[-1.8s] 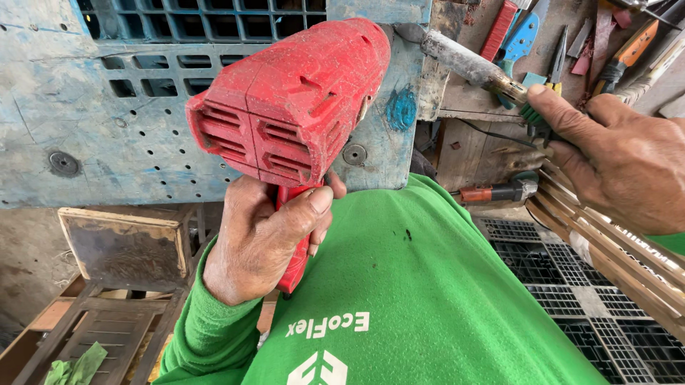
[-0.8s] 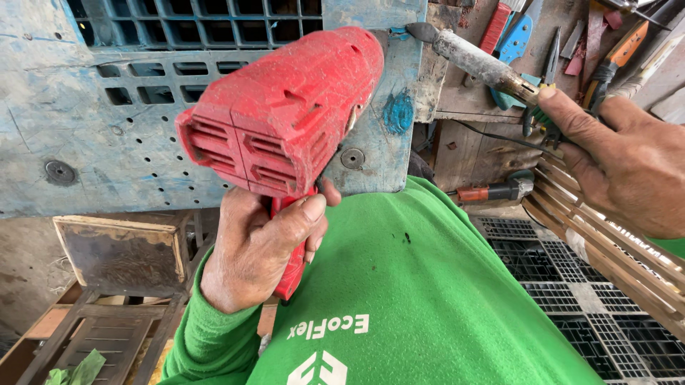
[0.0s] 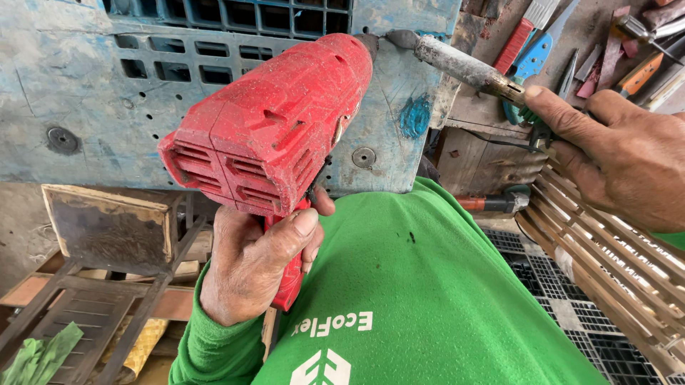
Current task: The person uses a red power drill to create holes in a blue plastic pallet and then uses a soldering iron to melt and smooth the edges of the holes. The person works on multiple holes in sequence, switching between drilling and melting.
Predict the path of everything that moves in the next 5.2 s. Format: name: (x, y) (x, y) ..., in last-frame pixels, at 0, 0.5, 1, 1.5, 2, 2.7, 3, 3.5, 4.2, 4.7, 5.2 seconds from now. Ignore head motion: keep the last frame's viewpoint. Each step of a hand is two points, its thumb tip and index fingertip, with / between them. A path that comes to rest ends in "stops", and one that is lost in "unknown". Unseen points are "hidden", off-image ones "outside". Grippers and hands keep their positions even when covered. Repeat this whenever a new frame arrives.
red heat gun: (274, 128) (267, 137) (251, 129) (253, 124) (251, 121) (255, 123) (261, 123) (251, 118) (272, 123) (283, 118) (284, 121)
soldering iron with green handle: (490, 81) (474, 79) (471, 73) (449, 69) (472, 67) (463, 62) (470, 63) (462, 65) (478, 79) (481, 87) (513, 105)
left hand: (305, 219)/(313, 191) (300, 223)/(306, 192) (292, 219)/(302, 192) (288, 211)/(298, 182) (283, 209)/(296, 187) (284, 214)/(293, 185) (286, 212)/(297, 185) (282, 210)/(291, 176) (293, 214)/(301, 172) (303, 213)/(311, 175) (298, 213)/(312, 172)
right hand: (557, 152)/(536, 94) (547, 145)/(517, 88) (541, 147)/(519, 89) (514, 142)/(493, 79) (534, 134)/(513, 78) (529, 132)/(505, 72) (535, 138)/(508, 78) (526, 141)/(505, 77) (536, 154)/(517, 93) (540, 165)/(526, 106) (550, 189)/(548, 127)

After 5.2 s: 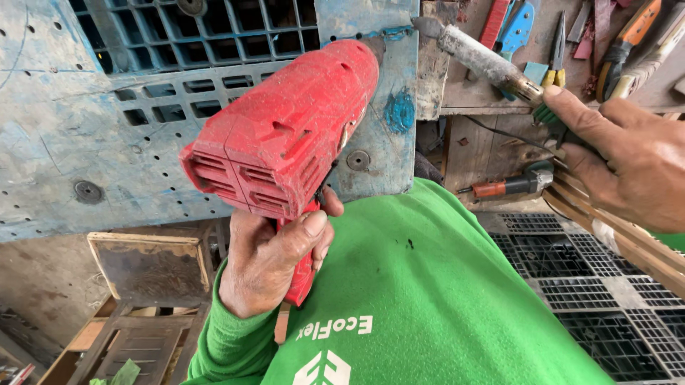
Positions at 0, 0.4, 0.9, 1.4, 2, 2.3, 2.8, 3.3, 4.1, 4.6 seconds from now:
red heat gun: (287, 133) (300, 139) (322, 158) (314, 173) (311, 167) (312, 168) (302, 167) (300, 167) (298, 164) (300, 161)
soldering iron with green handle: (507, 76) (499, 66) (492, 43) (475, 37) (476, 29) (489, 27) (479, 40) (467, 43) (471, 39) (487, 64)
left hand: (315, 217)/(322, 177) (331, 223)/(337, 188) (361, 232)/(361, 207) (360, 240)/(365, 220) (356, 237)/(362, 219) (354, 238)/(358, 218) (348, 233)/(357, 220) (345, 235)/(351, 216) (342, 234)/(347, 214) (340, 235)/(341, 210)
right hand: (562, 151)/(547, 91) (561, 137)/(544, 83) (571, 92)/(533, 46) (563, 72)/(523, 26) (559, 74)/(520, 22) (573, 72)/(539, 21) (559, 91)/(521, 36) (552, 97)/(513, 45) (559, 86)/(518, 35) (570, 121)/(537, 68)

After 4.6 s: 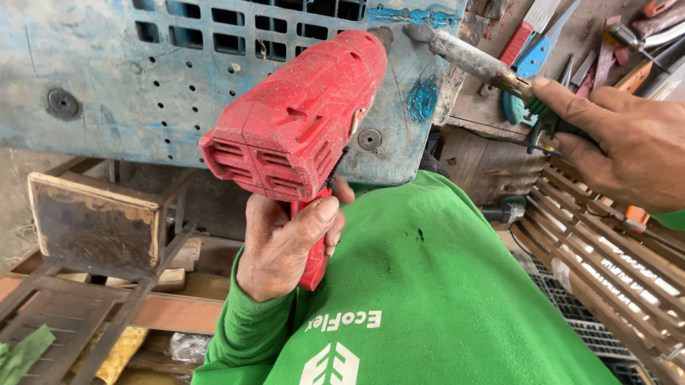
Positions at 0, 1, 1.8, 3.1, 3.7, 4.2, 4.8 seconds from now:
red heat gun: (300, 121) (309, 109) (347, 106) (614, 172) (606, 150) (516, 129) (421, 271)
soldering iron with green handle: (498, 74) (478, 67) (519, 77) (612, 232) (585, 303) outside (568, 315)
left hand: (327, 205)/(332, 181) (328, 200)/(332, 171) (354, 201)/(357, 161) (546, 213)/(543, 180) (590, 172)/(548, 189) (546, 204)/(483, 162) (365, 302)/(379, 267)
right hand: (565, 143)/(545, 85) (541, 143)/(527, 81) (569, 151)/(562, 90) (573, 270)/(593, 248) (561, 319)/(578, 313) (500, 372)/(506, 365) (591, 333)/(585, 313)

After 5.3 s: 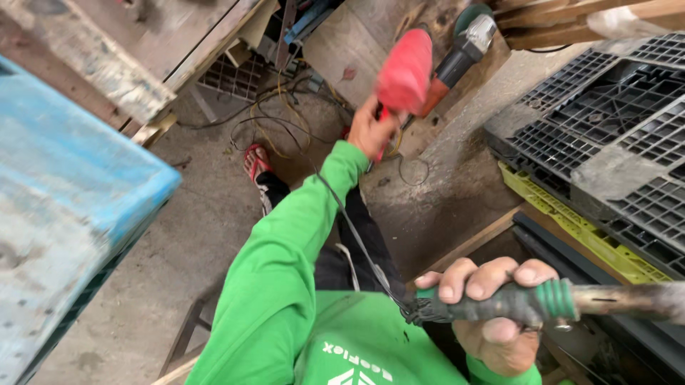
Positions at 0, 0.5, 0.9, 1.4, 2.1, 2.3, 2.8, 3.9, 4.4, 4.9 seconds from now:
red heat gun: (402, 75) (376, 26) (357, 4) stops
soldering iron with green handle: (573, 301) (574, 229) (500, 249) (281, 266) outside outside outside (90, 362) (83, 361) (67, 371)
left hand: (401, 116)/(398, 100) (379, 51)/(383, 51) (409, 82)/(380, 49) (298, 314)/(297, 290) (52, 343)/(17, 350) (42, 340)/(6, 346) outside outside outside outside
right hand: (504, 328)/(522, 273) (529, 254)/(530, 222) (538, 229)/(513, 209) (294, 317)/(289, 288) outside outside outside outside/(108, 384) outside outside

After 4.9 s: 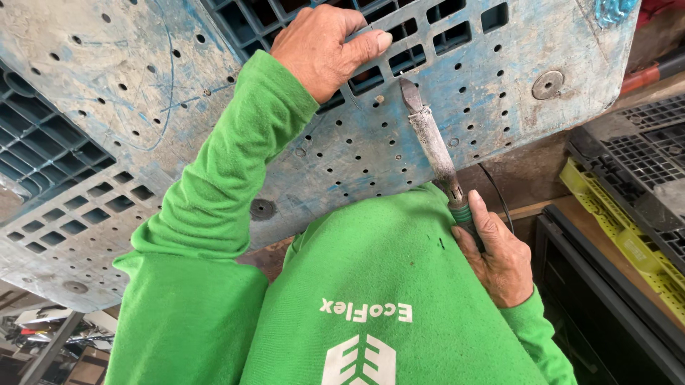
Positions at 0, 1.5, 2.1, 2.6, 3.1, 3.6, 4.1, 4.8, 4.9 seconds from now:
soldering iron with green handle: (444, 171) (453, 164) (445, 166) (468, 163) (461, 167) (465, 166) stops
left hand: (384, 38)/(352, 58) (385, 32)/(356, 40) (374, 6)/(360, 4) unknown
right hand: (454, 230)/(473, 189) (466, 223)/(484, 180) (466, 220)/(478, 178) (470, 220)/(489, 184) (465, 225)/(488, 192) (468, 221)/(493, 184) (464, 217)/(491, 178) (464, 219)/(488, 185) (464, 219)/(491, 184)

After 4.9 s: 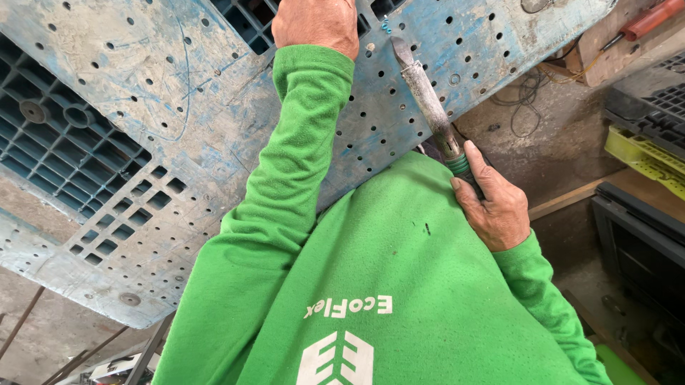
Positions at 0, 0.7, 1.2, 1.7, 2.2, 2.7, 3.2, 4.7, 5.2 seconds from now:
soldering iron with green handle: (439, 125) (441, 124) (451, 127) (446, 126) (444, 125) (454, 123) (452, 122) (456, 116) (453, 115)
left hand: outside outside outside/(335, 13) outside outside outside outside unknown
right hand: (453, 183)/(470, 142) (460, 181)/(473, 136) (473, 183)/(483, 143) (463, 182)/(477, 138) (460, 182)/(475, 137) (470, 182)/(485, 142) (467, 181)/(484, 139) (489, 170)/(496, 129) (486, 170)/(492, 125)

